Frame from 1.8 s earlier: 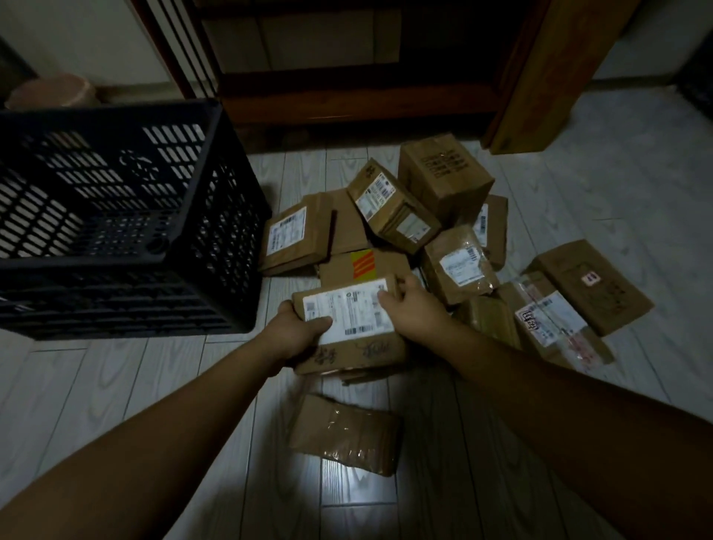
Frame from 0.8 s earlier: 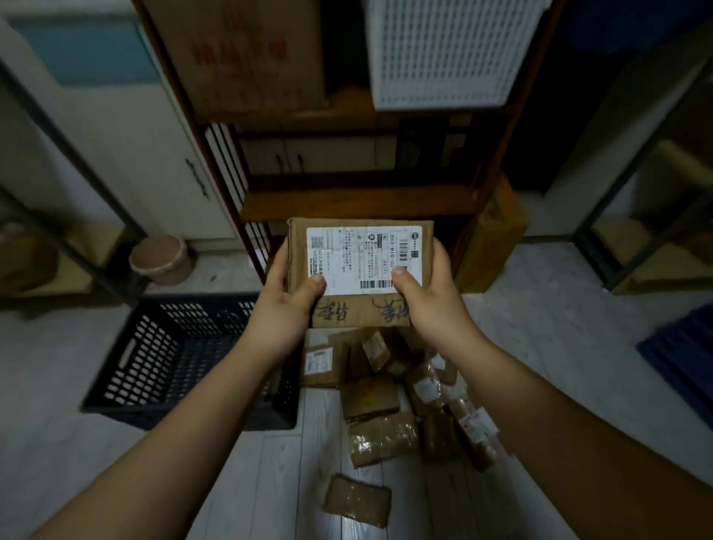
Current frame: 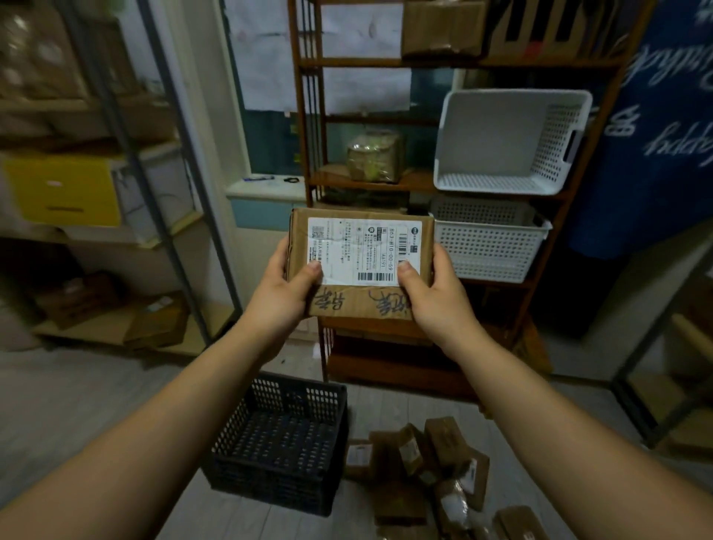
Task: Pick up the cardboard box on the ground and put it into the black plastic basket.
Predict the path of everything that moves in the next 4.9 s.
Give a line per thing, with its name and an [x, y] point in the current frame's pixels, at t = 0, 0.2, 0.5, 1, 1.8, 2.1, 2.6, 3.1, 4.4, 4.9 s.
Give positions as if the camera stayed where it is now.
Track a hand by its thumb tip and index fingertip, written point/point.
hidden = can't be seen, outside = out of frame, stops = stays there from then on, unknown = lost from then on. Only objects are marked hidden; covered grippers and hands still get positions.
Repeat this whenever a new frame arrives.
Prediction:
cardboard box with white label and handwriting: [360, 263] [260, 248] [167, 235] [204, 220] [220, 275] [247, 337] [267, 408] [266, 418] stops
left hand: [316, 261]/[302, 229] [223, 244]/[210, 213] [137, 231]/[131, 205] [180, 223]/[178, 204] [206, 280]/[207, 264] [237, 348]/[239, 333] [258, 421]/[259, 401] [259, 428]/[257, 409] [214, 350]/[215, 343] [196, 324]/[209, 305]
right hand: [402, 258]/[410, 233] [309, 247]/[314, 226] [217, 241]/[224, 220] [236, 224]/[245, 207] [236, 281]/[254, 269] [252, 348]/[262, 323] [263, 421]/[281, 398] [264, 428]/[279, 408] [256, 361]/[263, 365] [238, 349]/[270, 336]

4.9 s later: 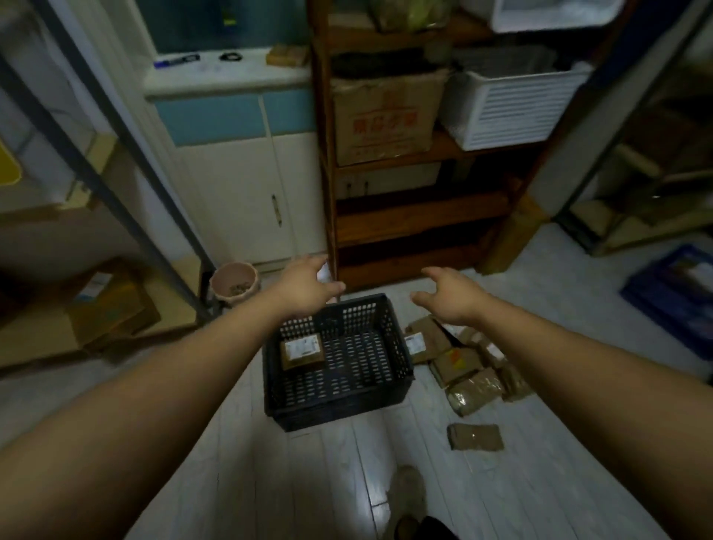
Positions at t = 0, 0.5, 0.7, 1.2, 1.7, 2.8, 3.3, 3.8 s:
left hand: [345, 279]/[324, 250] [655, 305]/[613, 247] outside outside outside [595, 349]/[579, 341] [564, 373]/[544, 362] [561, 383]/[556, 379]
right hand: [410, 289]/[423, 262] outside outside outside outside [612, 342]/[607, 341] [557, 372]/[550, 365] [552, 390]/[544, 373]

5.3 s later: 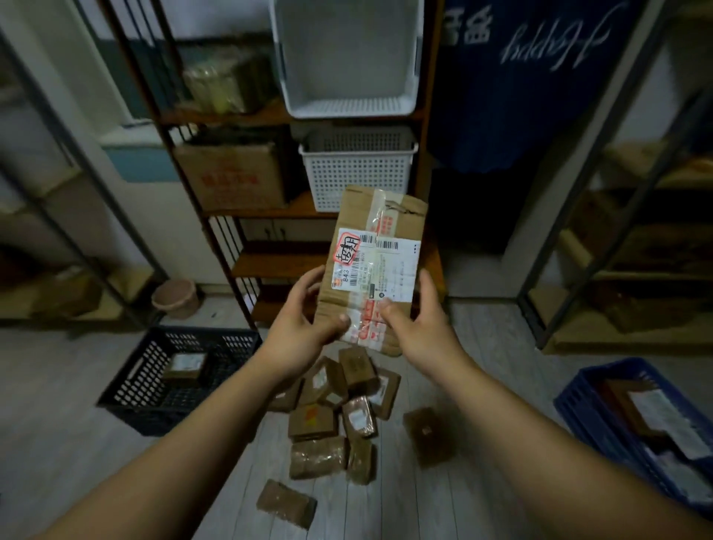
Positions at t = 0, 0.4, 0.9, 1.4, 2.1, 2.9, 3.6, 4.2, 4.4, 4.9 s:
cardboard box with red-printed tape and stamped label: [371, 268] [309, 232] [24, 208] [48, 219] [94, 225] [206, 354] [222, 364] stops
left hand: [353, 316]/[330, 264] [232, 266]/[205, 214] outside outside [61, 242]/[64, 208] [186, 360]/[190, 349] [203, 379]/[207, 361] [184, 365]/[186, 349] [157, 348]/[161, 331] [84, 301]/[98, 280]
right hand: [380, 296]/[404, 259] [357, 197]/[385, 183] [74, 224]/[113, 179] [72, 236]/[113, 195] [90, 241]/[127, 214] [202, 362]/[220, 349] [221, 374]/[234, 358] [207, 364]/[226, 354] [185, 341]/[205, 332] [142, 294]/[175, 284]

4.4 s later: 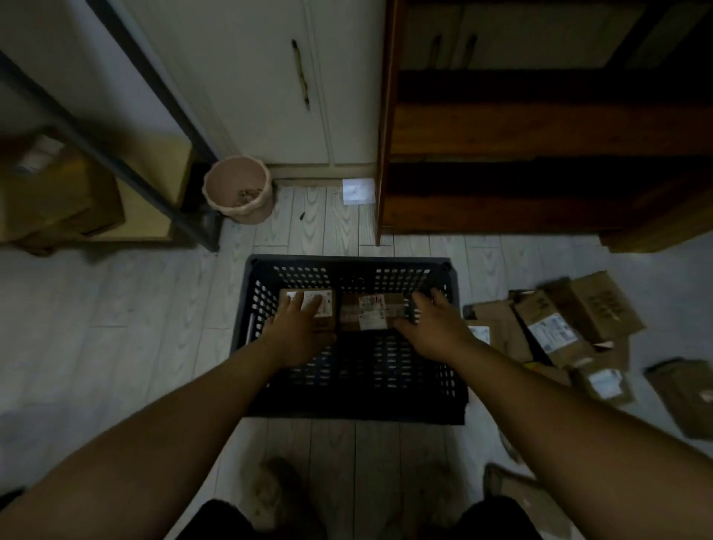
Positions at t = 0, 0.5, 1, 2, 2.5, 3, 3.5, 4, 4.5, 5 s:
squarish tape-wrapped cardboard box: [621, 437] [621, 437] [621, 437] [621, 437] [621, 437] [621, 437] [621, 437] [643, 429] [680, 399] [702, 385]
left hand: [334, 332]/[315, 288] [418, 465]/[339, 256] unknown
right hand: [392, 316]/[409, 287] outside unknown

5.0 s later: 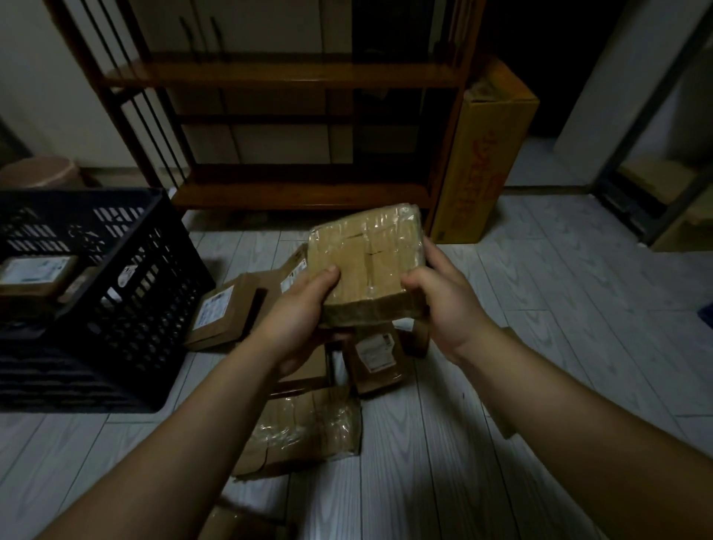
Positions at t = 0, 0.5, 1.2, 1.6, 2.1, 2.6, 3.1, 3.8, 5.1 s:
squarish tape-wrapped cardboard box: [368, 265] [356, 183] hidden hidden hidden hidden hidden outside outside
left hand: [336, 268]/[343, 265] [323, 178]/[295, 146] unknown
right hand: [395, 273]/[389, 227] [385, 178]/[391, 122] unknown

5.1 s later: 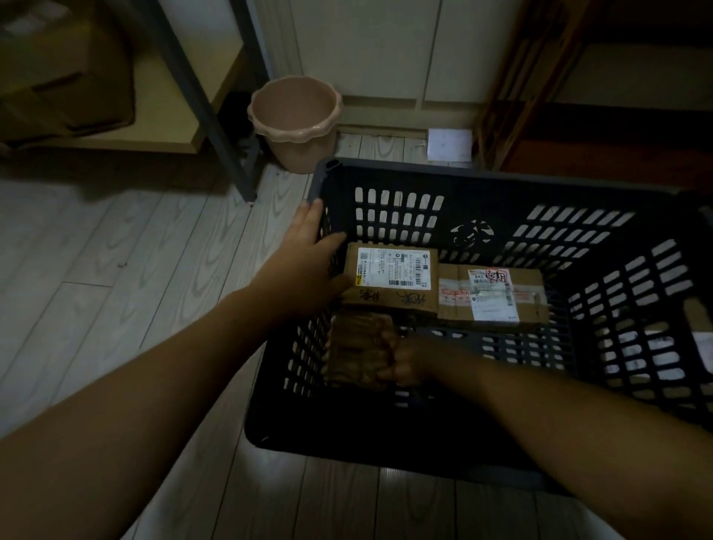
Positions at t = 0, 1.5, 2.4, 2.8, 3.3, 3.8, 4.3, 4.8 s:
squarish tape-wrapped cardboard box: [362, 351] [375, 342] stops

